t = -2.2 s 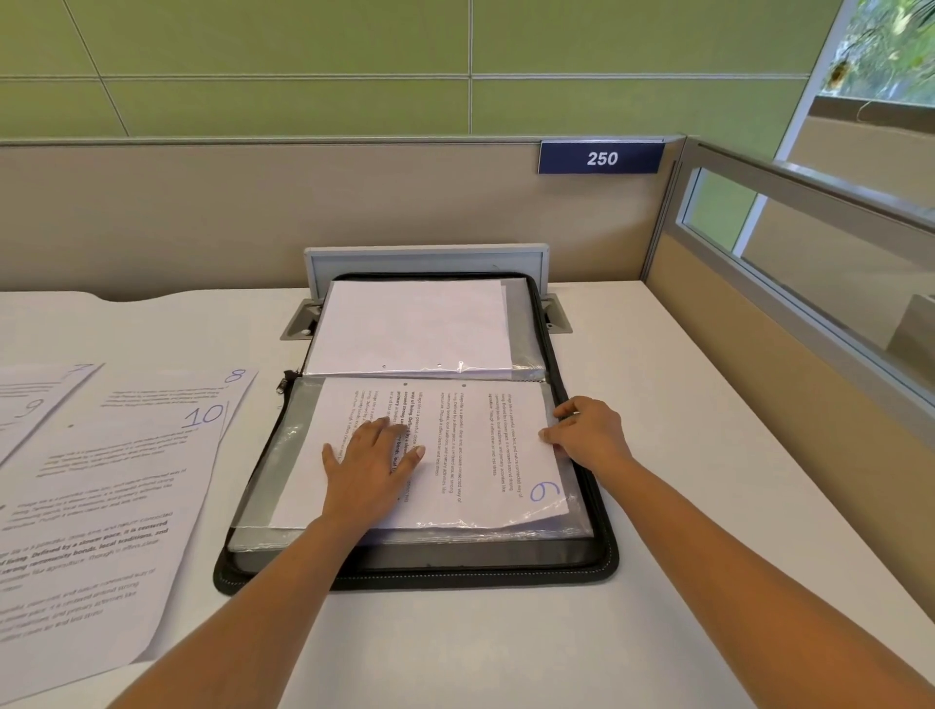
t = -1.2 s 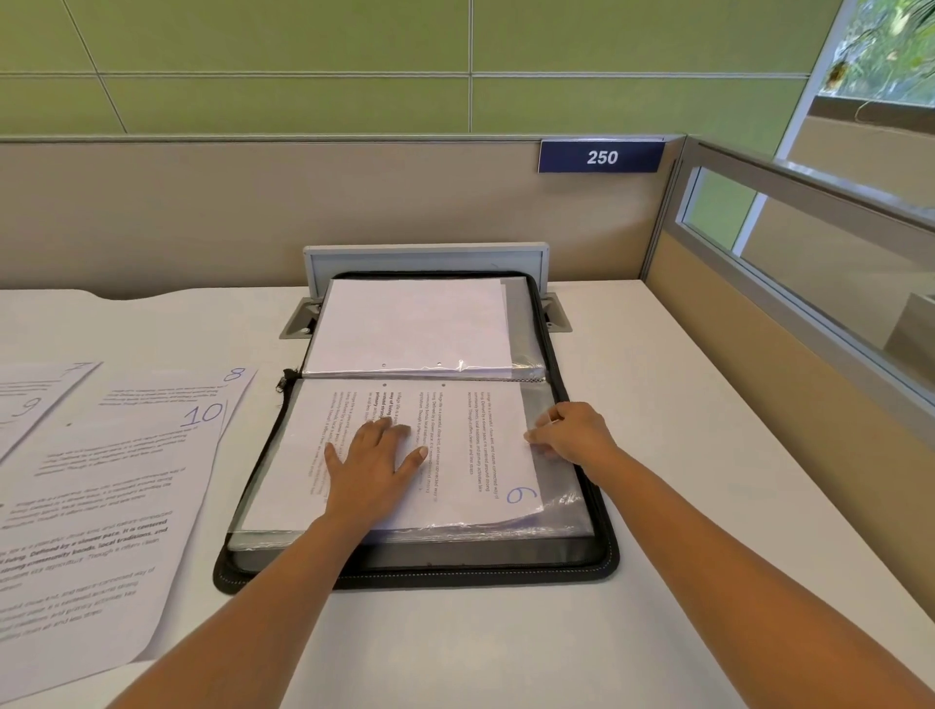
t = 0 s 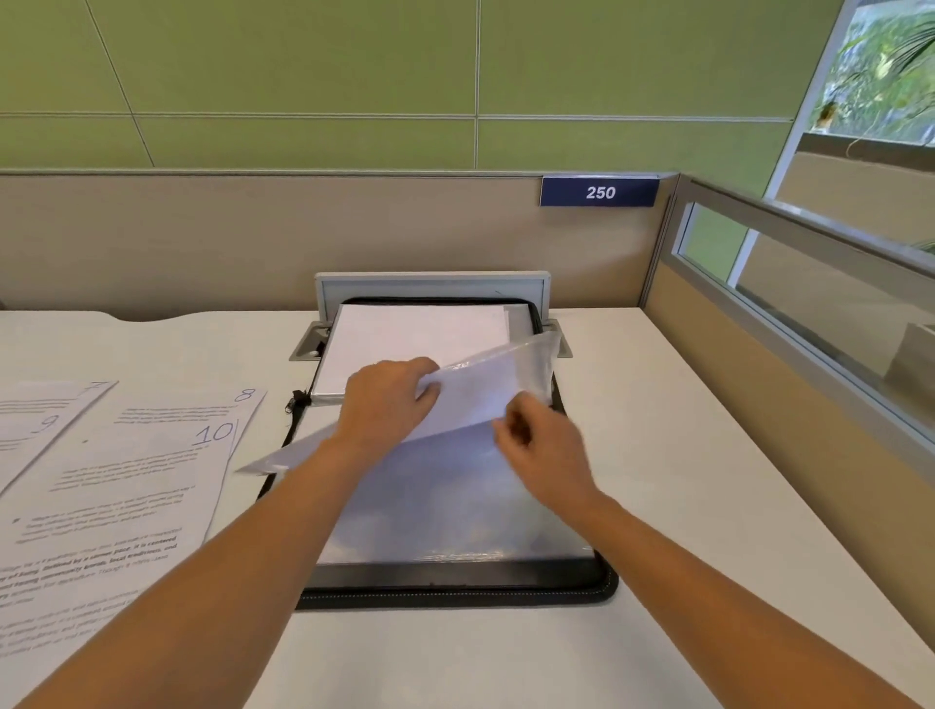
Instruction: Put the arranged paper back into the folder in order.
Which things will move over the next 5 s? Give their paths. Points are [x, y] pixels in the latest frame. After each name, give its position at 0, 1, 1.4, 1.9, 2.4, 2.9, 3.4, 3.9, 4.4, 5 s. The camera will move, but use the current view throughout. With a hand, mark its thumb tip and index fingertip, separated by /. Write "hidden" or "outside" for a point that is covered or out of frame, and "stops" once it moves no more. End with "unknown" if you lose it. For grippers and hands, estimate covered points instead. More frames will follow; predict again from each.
printed sheet numbered 6: [416, 406] [420, 349] stops
printed sheet numbered 7: [51, 393] [51, 393] [51, 393] [51, 393] [51, 393] [51, 393] [41, 397] [43, 386] [135, 396] [310, 359]
clear plastic sleeve: [431, 402] [439, 352] stops
left hand: [437, 369]/[430, 362] [375, 455]/[363, 431] [373, 473]/[360, 440] [264, 479]/[263, 447] outside outside outside outside outside [12, 492]/[15, 462]
right hand: [496, 418]/[508, 429] [471, 418]/[473, 394] [453, 451]/[462, 420] [342, 478]/[357, 451] [87, 438]/[112, 431] outside/[56, 423] [27, 426]/[17, 434] [4, 418]/[22, 414] [109, 358]/[113, 361] [310, 364]/[326, 364]

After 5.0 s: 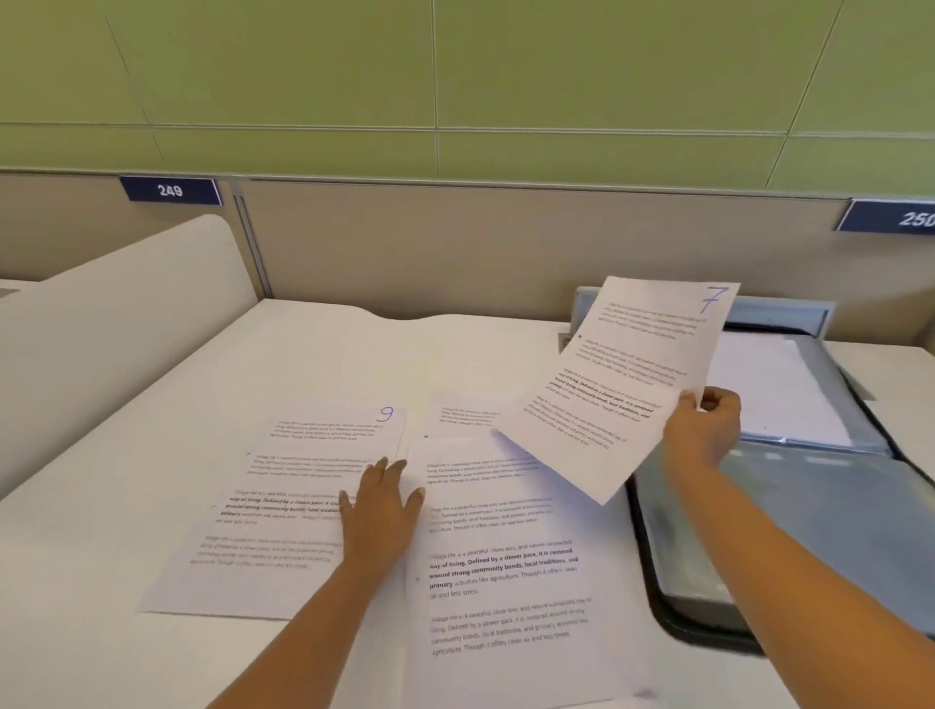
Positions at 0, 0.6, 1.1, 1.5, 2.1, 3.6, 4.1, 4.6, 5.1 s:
printed sheet numbered 7: [625, 380] outside outside outside outside outside outside outside outside
clear plastic sleeve: [804, 519] [804, 519] [804, 519] [804, 519] [804, 519] [748, 521] [764, 526] [766, 527] [744, 527]
left hand: [415, 483]/[399, 453] [737, 546]/[714, 504] [842, 565]/[786, 510] [931, 599]/[788, 513] outside/[791, 513] outside/[923, 548] outside outside outside/[912, 510]
right hand: [696, 395]/[702, 394] outside outside [917, 566]/[903, 515] outside outside outside outside outside

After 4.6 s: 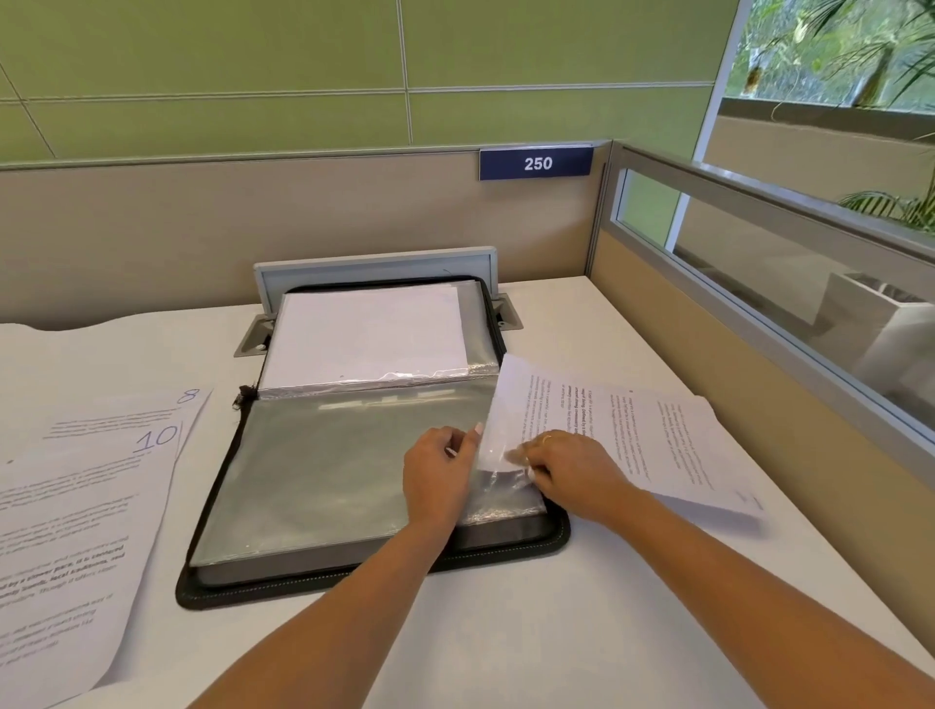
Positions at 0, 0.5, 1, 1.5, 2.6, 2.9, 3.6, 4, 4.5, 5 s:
printed sheet numbered 7: [614, 439] [610, 435] [612, 442] [599, 423] [582, 420] [569, 424] [566, 429] [538, 434] [515, 445] [505, 449]
left hand: [475, 422]/[470, 445] [469, 416]/[464, 420] [512, 410]/[480, 422] [495, 381]/[485, 402] [381, 412]/[373, 411] [414, 396]/[409, 400] [395, 419]/[392, 422] [397, 430]/[393, 425] [411, 443]/[404, 415] [418, 448]/[410, 418]
right hand: [525, 455]/[503, 444] [519, 450]/[505, 443] [490, 473]/[490, 440] [488, 466]/[492, 461] [454, 461]/[449, 401] [461, 484]/[433, 435] [507, 477]/[475, 430] [457, 472]/[440, 423] [445, 481]/[424, 439] [595, 422]/[612, 408]

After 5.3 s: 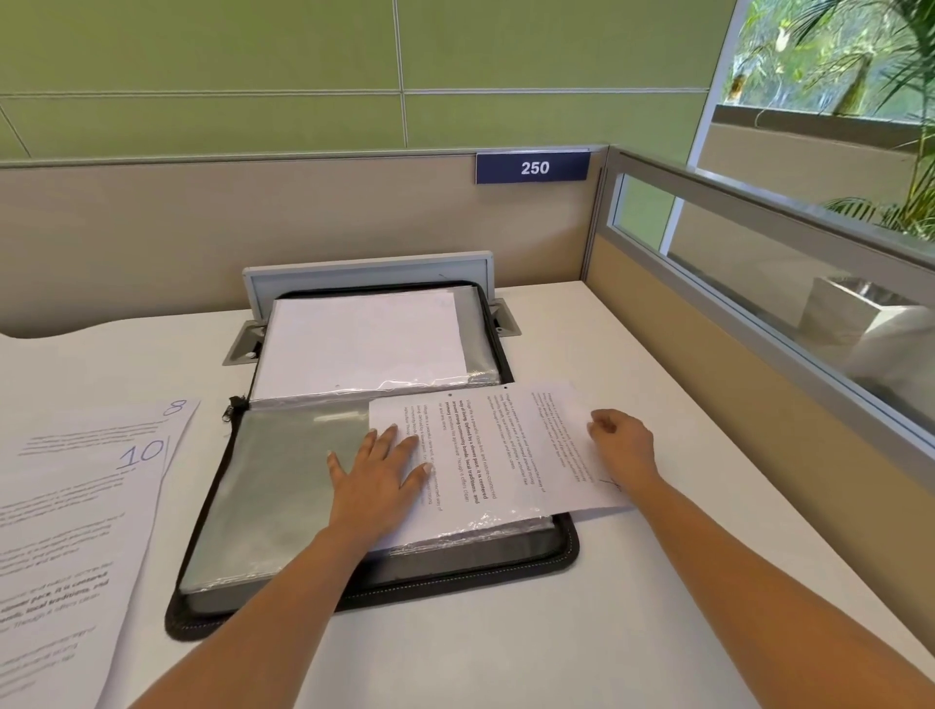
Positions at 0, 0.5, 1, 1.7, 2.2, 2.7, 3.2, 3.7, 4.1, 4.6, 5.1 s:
printed sheet numbered 7: [485, 462] [440, 464] [389, 467] [368, 467] [353, 465] [356, 470] [360, 449] [356, 404] [345, 326] [363, 345] [363, 345]
clear plastic sleeve: [370, 484] [371, 484] [373, 483] [377, 475] [378, 474] [375, 476] [378, 448] [372, 400] [357, 323] [376, 345] [376, 345]
left hand: [426, 458]/[415, 428] [428, 458]/[418, 429] [431, 458]/[420, 428] [410, 456]/[399, 427] [420, 460]/[410, 430] [421, 458]/[410, 431] [432, 441]/[443, 413] [404, 365]/[406, 374] [349, 387]/[351, 351] [336, 448]/[318, 424] [321, 481]/[308, 457]
right hand: [596, 426]/[595, 414] [553, 427]/[554, 417] [502, 440]/[506, 429] [480, 438]/[486, 426] [466, 444]/[473, 430] [516, 390]/[496, 430] [508, 405]/[528, 394] [437, 437]/[442, 432] [423, 382]/[396, 337] [419, 419]/[424, 393] [395, 481]/[402, 446]

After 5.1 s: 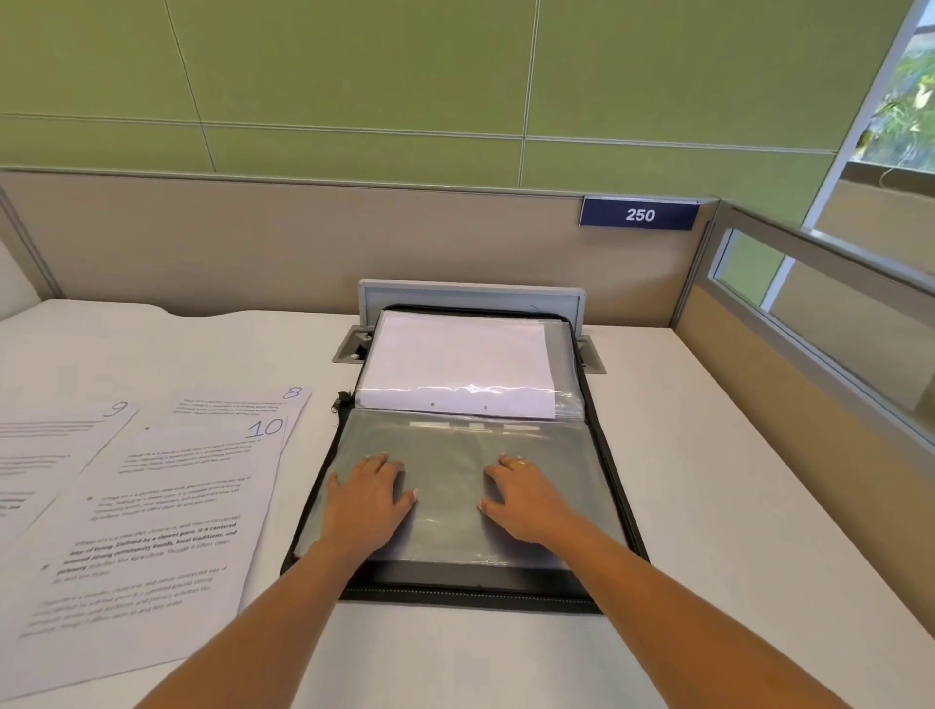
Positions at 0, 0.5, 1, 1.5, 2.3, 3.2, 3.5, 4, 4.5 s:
printed sheet numbered 8: [234, 405] [234, 405] [234, 405] [225, 398] [272, 402] [496, 461] [507, 467] [610, 469] [653, 484]
printed sheet numbered 10: [146, 541] [146, 541] [146, 541] [191, 533] [220, 536] [185, 526] [172, 511] stops
left hand: [414, 481]/[403, 457] [249, 474]/[242, 451] [119, 489]/[84, 460] [108, 498]/[80, 466] [104, 496]/[77, 466] [235, 479]/[231, 454] [375, 504]/[375, 467] [445, 509]/[431, 476] [535, 528]/[501, 475]
right hand: [479, 494]/[486, 462] [354, 485]/[359, 476] [254, 451]/[292, 436] [268, 433]/[275, 440] [287, 398]/[293, 415] [559, 463]/[554, 503] [533, 480]/[545, 495] [563, 519]/[580, 482] [572, 523]/[577, 474]

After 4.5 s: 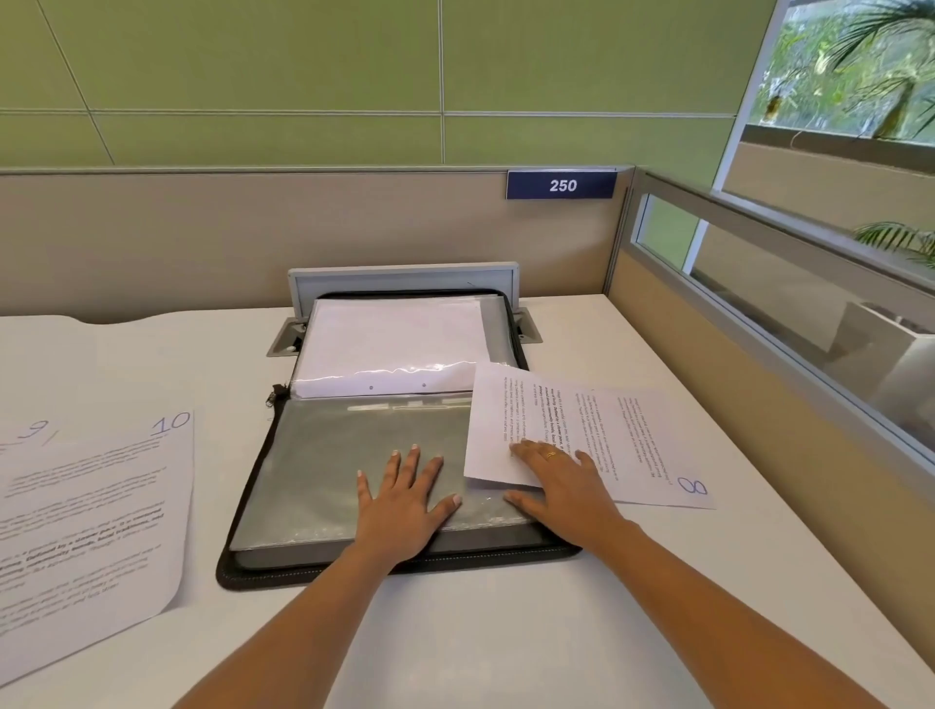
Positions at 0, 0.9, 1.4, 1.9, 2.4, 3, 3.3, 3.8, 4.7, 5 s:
printed sheet numbered 8: [581, 439] [637, 435] [647, 435] [642, 434] [630, 431] [626, 440] [623, 448] [614, 429] [569, 441] [567, 435]
left hand: [466, 490]/[440, 447] [522, 474]/[496, 444] [526, 473]/[515, 440] [502, 453]/[500, 435] [524, 438]/[512, 445] [530, 427]/[518, 444] [535, 417]/[529, 439] [535, 416]/[534, 435] [399, 428]/[391, 420] [398, 426]/[389, 418]
right hand: [507, 483]/[511, 438] [576, 475]/[570, 438] [590, 465]/[585, 436] [583, 479]/[561, 448] [550, 474]/[522, 467] [533, 467]/[518, 426] [516, 469]/[519, 463] [521, 448]/[524, 448] [498, 479]/[458, 446] [475, 488]/[444, 443]

